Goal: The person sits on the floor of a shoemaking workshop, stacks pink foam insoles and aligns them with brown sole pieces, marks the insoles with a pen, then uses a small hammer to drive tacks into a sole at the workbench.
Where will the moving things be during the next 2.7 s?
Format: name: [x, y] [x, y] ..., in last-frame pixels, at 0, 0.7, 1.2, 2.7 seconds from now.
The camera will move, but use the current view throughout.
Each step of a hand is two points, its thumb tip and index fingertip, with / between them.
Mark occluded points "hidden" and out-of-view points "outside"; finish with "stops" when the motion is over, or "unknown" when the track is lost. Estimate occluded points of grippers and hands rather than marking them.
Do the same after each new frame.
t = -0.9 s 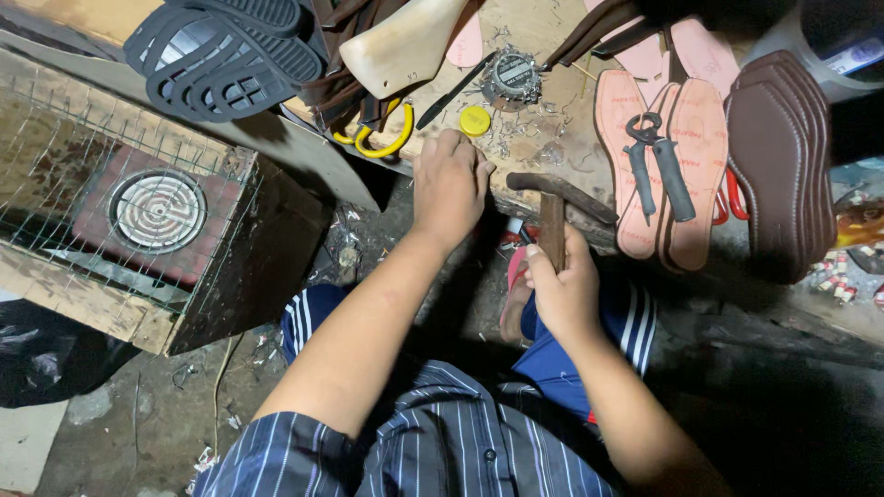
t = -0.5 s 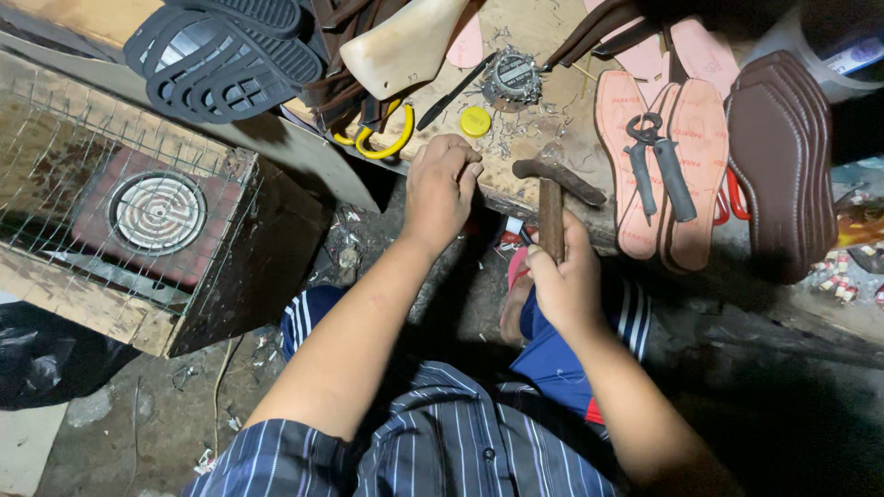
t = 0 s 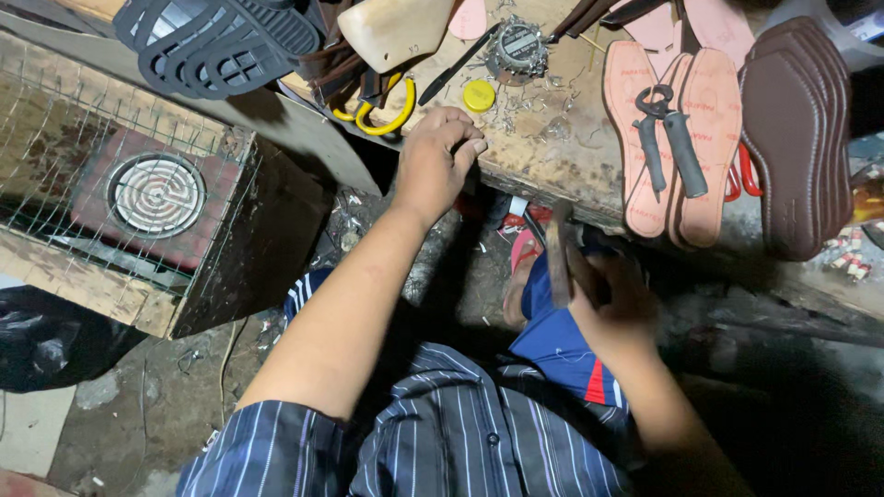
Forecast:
small hammer with wooden handle: [573, 262] [569, 309] [575, 294] [571, 289]
left hand: [477, 146]/[473, 141] [476, 145]/[470, 138] [527, 138]/[531, 125] [503, 144]/[494, 139]
right hand: [568, 285]/[587, 266] [581, 326]/[599, 307] [585, 307]/[603, 293] [581, 303]/[596, 281]

